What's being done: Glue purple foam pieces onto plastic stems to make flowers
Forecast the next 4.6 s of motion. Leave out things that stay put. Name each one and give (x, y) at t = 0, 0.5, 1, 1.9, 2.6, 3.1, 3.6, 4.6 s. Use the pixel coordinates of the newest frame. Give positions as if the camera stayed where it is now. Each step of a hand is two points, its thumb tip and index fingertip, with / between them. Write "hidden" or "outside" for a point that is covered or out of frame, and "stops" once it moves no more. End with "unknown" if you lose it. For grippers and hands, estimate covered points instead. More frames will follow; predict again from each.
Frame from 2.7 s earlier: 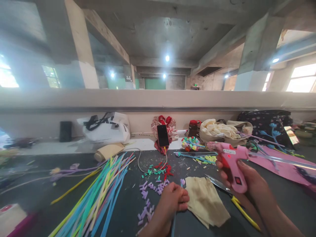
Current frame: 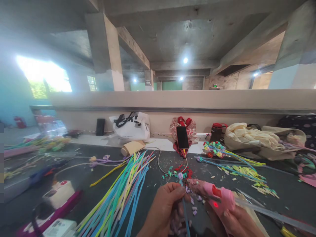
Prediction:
pink hot glue gun: hidden (225, 217) (227, 230) outside stops
blue stem with purple flower head: (184, 204) (176, 205) (177, 208) (175, 207) (188, 210) stops
left hand: (186, 186)/(187, 199) (178, 180)/(180, 190) (181, 182)/(179, 190) (181, 184)/(180, 189) (191, 193)/(189, 197) (194, 196)/(191, 207) (194, 195)/(191, 206) (194, 199)/(192, 211)

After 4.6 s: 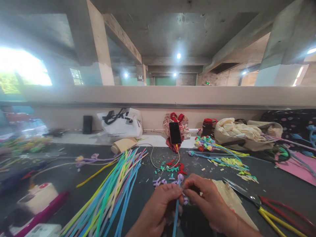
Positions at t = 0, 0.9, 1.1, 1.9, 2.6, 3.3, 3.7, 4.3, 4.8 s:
blue stem with purple flower head: (177, 203) (176, 205) (173, 211) (175, 217) (175, 217) (171, 209) (171, 199) (163, 199) (162, 202)
left hand: (184, 190)/(182, 202) (184, 190)/(181, 199) (186, 195)/(182, 203) (183, 203)/(183, 210) (184, 203)/(182, 210) (184, 191)/(181, 200) (180, 183)/(179, 191) (174, 179)/(172, 183) (173, 177)/(172, 183)
right hand: (185, 191)/(184, 197) (192, 185)/(193, 190) (195, 181)/(195, 186) (192, 189)/(192, 197) (192, 190)/(192, 198) (201, 172)/(193, 172) (195, 178)/(187, 179) (192, 183)/(190, 188) (184, 179)/(182, 182)

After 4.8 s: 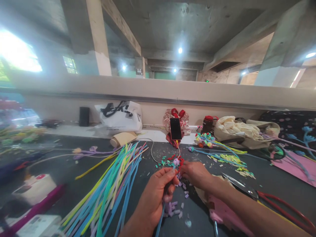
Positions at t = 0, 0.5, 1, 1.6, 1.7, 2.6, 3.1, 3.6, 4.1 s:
blue stem with purple flower head: (166, 194) (172, 193) (175, 194) (174, 193) (174, 193) (174, 193) (176, 193) (177, 197) (174, 196)
small purple foam piece: hidden (185, 174) (185, 179) (185, 175) (189, 169) (183, 177) (183, 177) (185, 181) hidden
left hand: (177, 171)/(175, 177) (181, 175)/(179, 181) (182, 176)/(181, 181) (181, 177)/(183, 186) (180, 177)/(182, 184) (182, 176)/(182, 184) (185, 176)/(184, 185) (185, 177)/(186, 192) (184, 175)/(181, 187)
right hand: (185, 173)/(183, 176) (188, 175)/(187, 180) (186, 182)/(184, 176) (189, 176)/(186, 173) (189, 173)/(188, 173) (187, 179)/(185, 183) (184, 179)/(183, 179) (185, 182)/(186, 185) (203, 166)/(197, 167)

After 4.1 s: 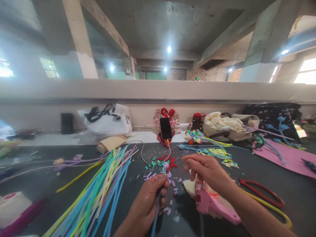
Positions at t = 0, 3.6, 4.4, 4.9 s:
blue stem with purple flower head: (159, 196) (180, 181) (175, 179) (185, 186)
left hand: (170, 174)/(167, 186) (183, 169)/(189, 180) (179, 165)/(181, 176) (189, 174)/(192, 193)

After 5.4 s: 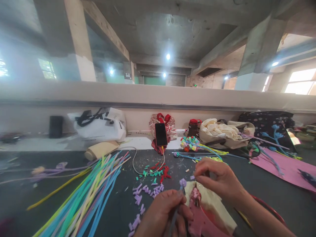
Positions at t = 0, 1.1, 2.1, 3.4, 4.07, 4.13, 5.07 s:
blue stem with purple flower head: (177, 209) hidden (183, 221) (186, 204) (185, 204) (186, 204) (170, 198)
right hand: (196, 179)/(197, 184) (197, 199)/(193, 205) (193, 199)/(193, 208) (194, 203)/(183, 185) (193, 197)/(184, 189) (193, 197)/(184, 189) (191, 191)/(185, 187)

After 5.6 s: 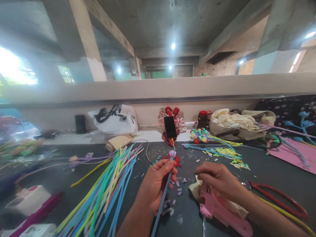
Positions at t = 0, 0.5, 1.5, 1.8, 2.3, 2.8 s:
blue stem with purple flower head: (166, 187) (162, 190) (176, 187) (180, 187) (179, 187) (180, 191)
small purple foam piece: hidden (177, 184) (185, 173) (186, 174) (186, 174) hidden
left hand: (175, 164)/(174, 166) (171, 162)/(171, 166) (181, 169)/(181, 173) (185, 171)/(185, 177) (184, 170)/(184, 179) (188, 172)/(186, 180)
right hand: (200, 175)/(196, 179) (184, 188)/(181, 192) (188, 178)/(187, 175) (187, 177)/(189, 172) (187, 174)/(188, 180) (199, 173)/(196, 174)

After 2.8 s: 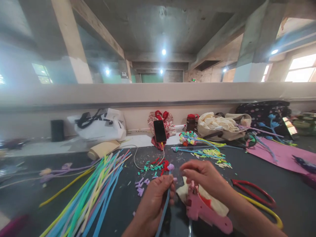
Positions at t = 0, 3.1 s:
blue stem with purple flower head: (167, 197) (170, 190)

